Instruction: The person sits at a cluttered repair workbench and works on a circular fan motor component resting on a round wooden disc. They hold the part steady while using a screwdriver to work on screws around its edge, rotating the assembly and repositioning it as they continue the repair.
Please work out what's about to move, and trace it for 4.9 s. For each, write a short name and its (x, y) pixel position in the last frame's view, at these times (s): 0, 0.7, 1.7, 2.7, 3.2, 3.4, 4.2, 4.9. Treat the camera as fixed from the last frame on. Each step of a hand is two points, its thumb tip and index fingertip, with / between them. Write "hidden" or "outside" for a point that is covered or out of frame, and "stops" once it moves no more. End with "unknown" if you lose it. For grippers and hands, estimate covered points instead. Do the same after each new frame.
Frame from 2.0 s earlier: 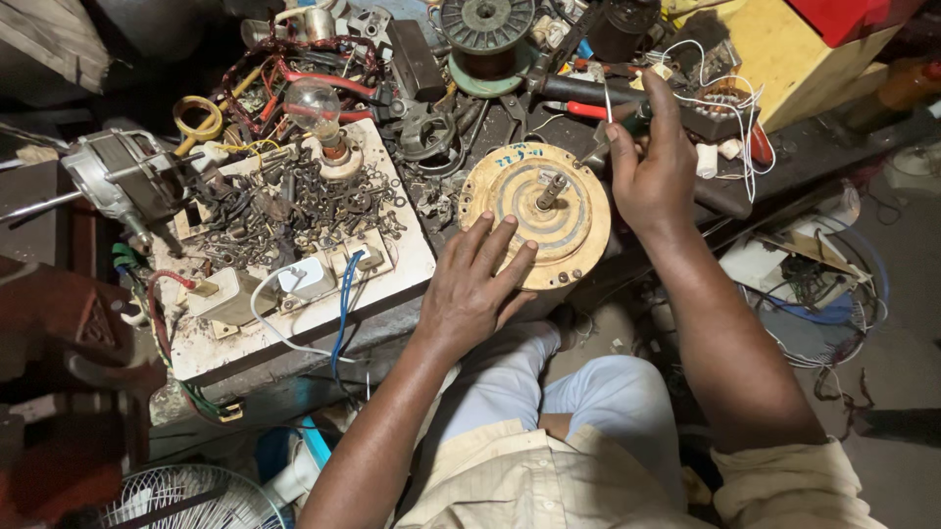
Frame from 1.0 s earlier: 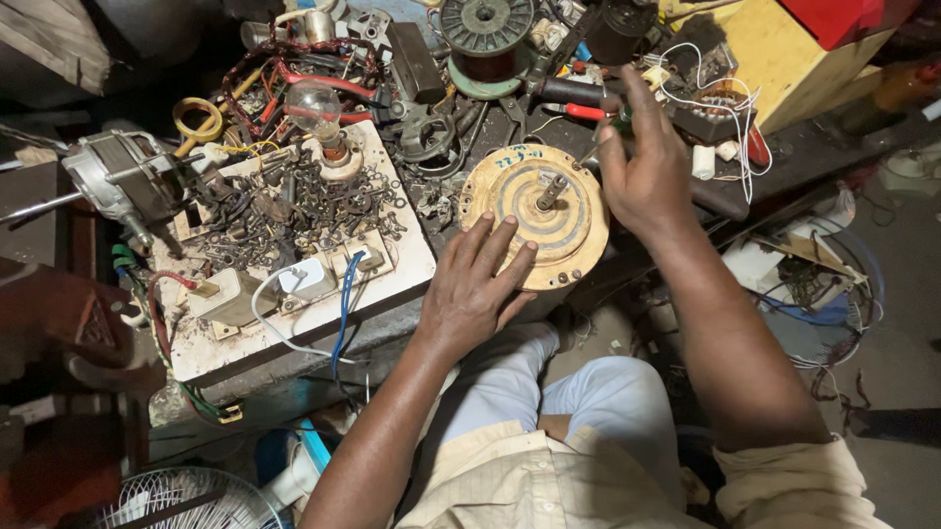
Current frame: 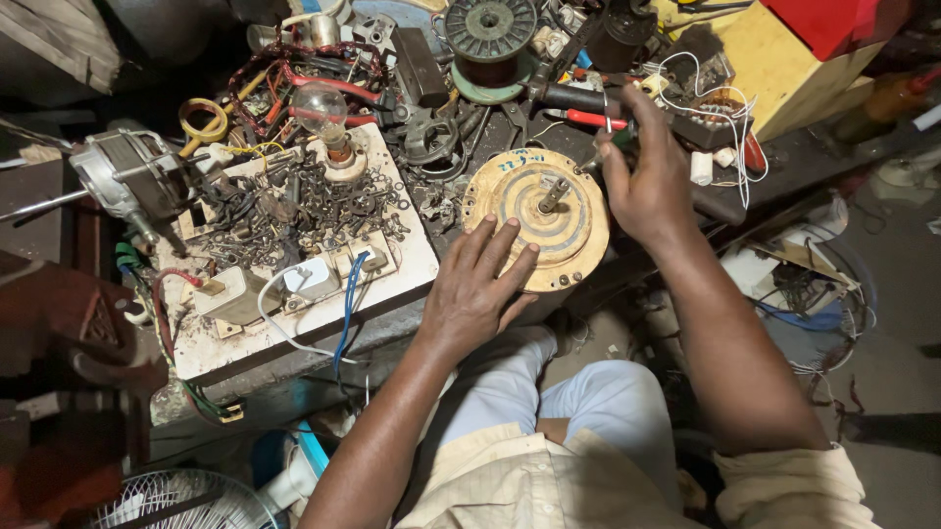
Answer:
green-handled screwdriver: (617, 141) (631, 278) (637, 259) (630, 266) (623, 266) stops
right hand: (610, 143)/(634, 87) (626, 284)/(658, 240) (625, 265)/(671, 211) (601, 264)/(641, 218) (618, 267)/(643, 226) (623, 257)/(641, 224) (610, 267)/(651, 224) (615, 265)/(653, 223)

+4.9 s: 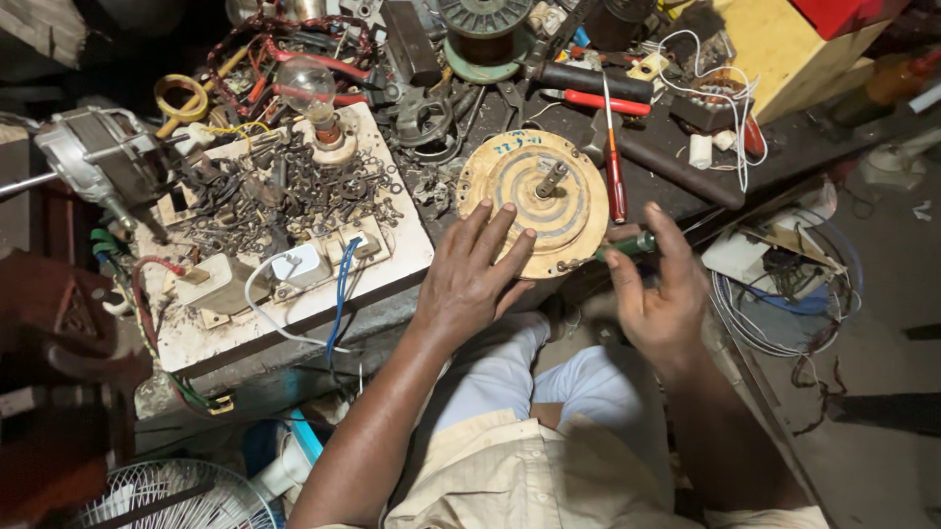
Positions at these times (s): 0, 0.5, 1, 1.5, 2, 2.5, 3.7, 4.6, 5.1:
round cream fan motor housing with shaft: (534, 203) (534, 204) (532, 203) (531, 204) (541, 195) (546, 192) (563, 194) (531, 214) (534, 205)
green-handled screwdriver: (620, 248) (605, 247) (614, 250) (592, 265) (598, 253) (604, 243) hidden hidden (684, 369)
left hand: (528, 284)/(529, 233) (526, 286)/(530, 234) (528, 284)/(529, 230) (517, 282)/(523, 219) (529, 275)/(533, 212) (536, 268)/(538, 210) (546, 260)/(549, 222) (511, 287)/(519, 241) (523, 284)/(510, 228)
right hand: (613, 251)/(652, 208) (600, 257)/(616, 206) (601, 253)/(626, 216) (590, 270)/(597, 235) (582, 257)/(595, 215) (609, 247)/(619, 195) (453, 240)/(431, 215) (410, 243)/(396, 220) (675, 348)/(685, 344)

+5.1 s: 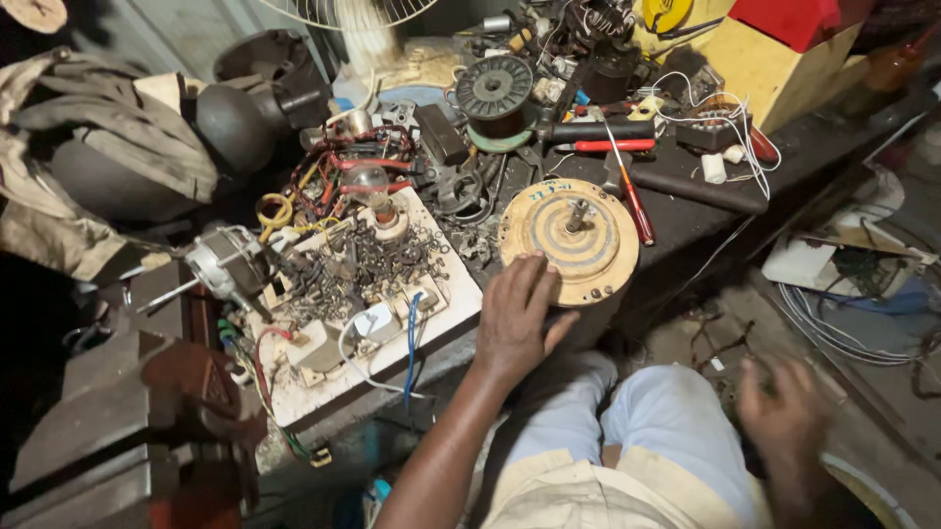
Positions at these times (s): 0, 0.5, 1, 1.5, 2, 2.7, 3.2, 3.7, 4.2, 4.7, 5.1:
round cream fan motor housing with shaft: (569, 241) (564, 239) (562, 252) (559, 265) (567, 237) (574, 234) (570, 237) (565, 243) (563, 244) (541, 246) (542, 248)
left hand: (574, 316)/(551, 265) (566, 312)/(538, 254) (554, 335)/(533, 276) (547, 344)/(530, 293) (560, 309)/(546, 256) (573, 311)/(557, 256) (570, 315)/(553, 263) (560, 317)/(544, 265) (558, 316)/(540, 264) (537, 321)/(523, 273) (537, 322)/(522, 273)
right hand: (749, 360)/(759, 354) (829, 414)/(831, 413) (825, 407)/(831, 406) (801, 359)/(808, 356) (767, 367)/(771, 355) (611, 297)/(607, 284) (611, 308)/(603, 296) (600, 314)/(589, 301) (590, 310)/(587, 296) (568, 320)/(571, 305) (559, 314)/(576, 309)

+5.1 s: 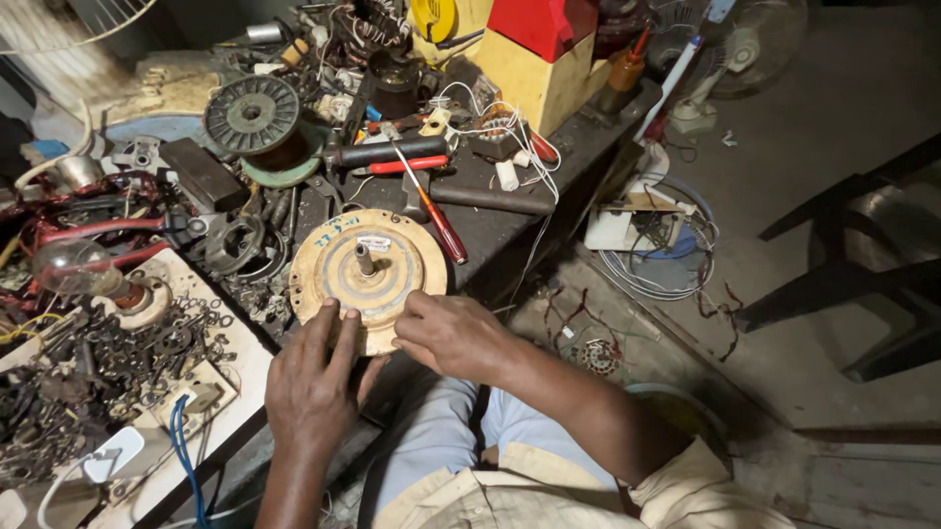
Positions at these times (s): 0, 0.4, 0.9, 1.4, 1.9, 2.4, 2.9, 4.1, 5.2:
round cream fan motor housing with shaft: (368, 281) (367, 280) (372, 276) (383, 274) (388, 270) (372, 278) (380, 276) (393, 267) (395, 266)
green-handled screwdriver: hidden hidden hidden (550, 206) (522, 195) (491, 256) (483, 287) (475, 286) (464, 291)
left hand: (381, 358)/(351, 313) (379, 356)/(349, 310) (385, 353)/(355, 308) (397, 346)/(366, 302) (404, 345)/(372, 298) (387, 350)/(356, 307) (393, 345)/(361, 300) (407, 341)/(376, 295) (412, 342)/(382, 295)
right hand: (400, 346)/(415, 337) (396, 353)/(410, 328) (402, 347)/(416, 323) (590, 168)/(566, 167) (508, 196)/(526, 159) (483, 266)/(500, 216) (475, 296)/(485, 248) (472, 293)/(480, 246) (451, 304)/(460, 257)

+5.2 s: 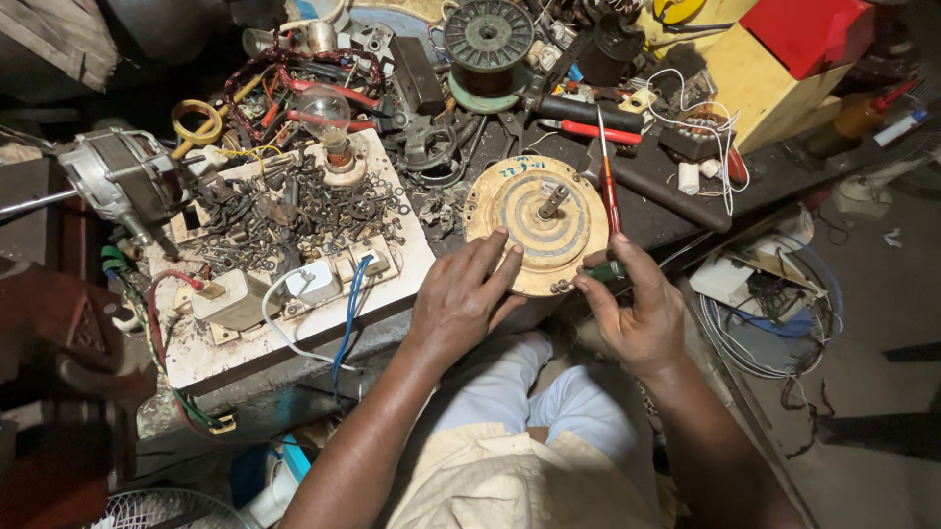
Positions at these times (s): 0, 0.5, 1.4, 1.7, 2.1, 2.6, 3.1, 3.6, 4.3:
green-handled screwdriver: (604, 273) (599, 277) (595, 272) (598, 274) (584, 278) (578, 277) (572, 277) (578, 276) (586, 278)
right hand: (579, 281)/(621, 239) (578, 284)/(614, 241) (598, 269)/(615, 228) (582, 269)/(604, 235) (572, 272)/(592, 241) (567, 280)/(585, 244) (579, 283)/(586, 246) (585, 281)/(592, 248) (586, 282)/(600, 244)

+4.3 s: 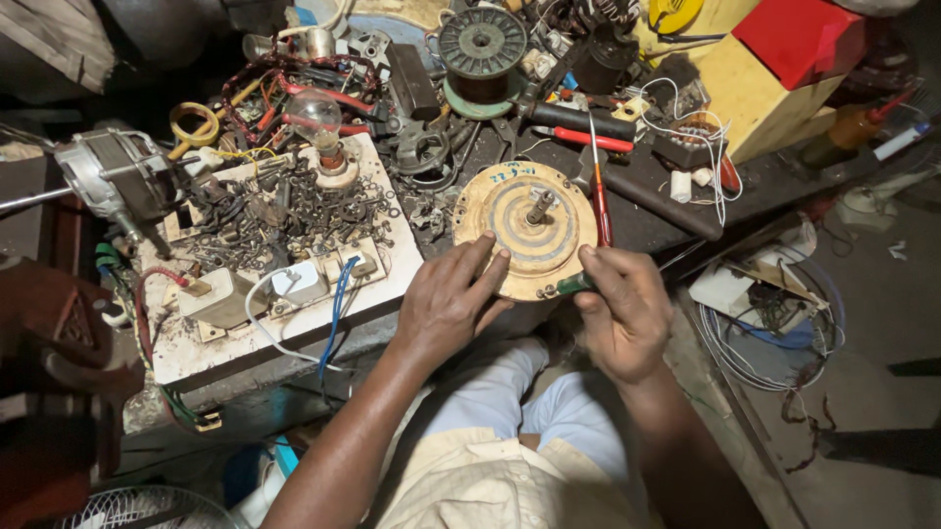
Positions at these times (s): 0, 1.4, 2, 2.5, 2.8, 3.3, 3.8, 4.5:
green-handled screwdriver: (572, 284) (570, 285) (572, 285) (570, 285) (576, 287) (614, 312) (549, 399) (569, 400)
left hand: (506, 305)/(502, 250) (506, 304)/(502, 250) (509, 305)/(502, 251) (510, 306)/(504, 251) (510, 306)/(504, 251) (513, 299)/(508, 248) (510, 292)/(504, 242) (503, 309)/(499, 277)
right hand: (573, 288)/(586, 250) (576, 284)/(587, 253) (586, 294)/(594, 260) (580, 290)/(588, 255) (586, 284)/(595, 252) (644, 319)/(659, 307) (555, 387)/(547, 371) (574, 382)/(565, 362)

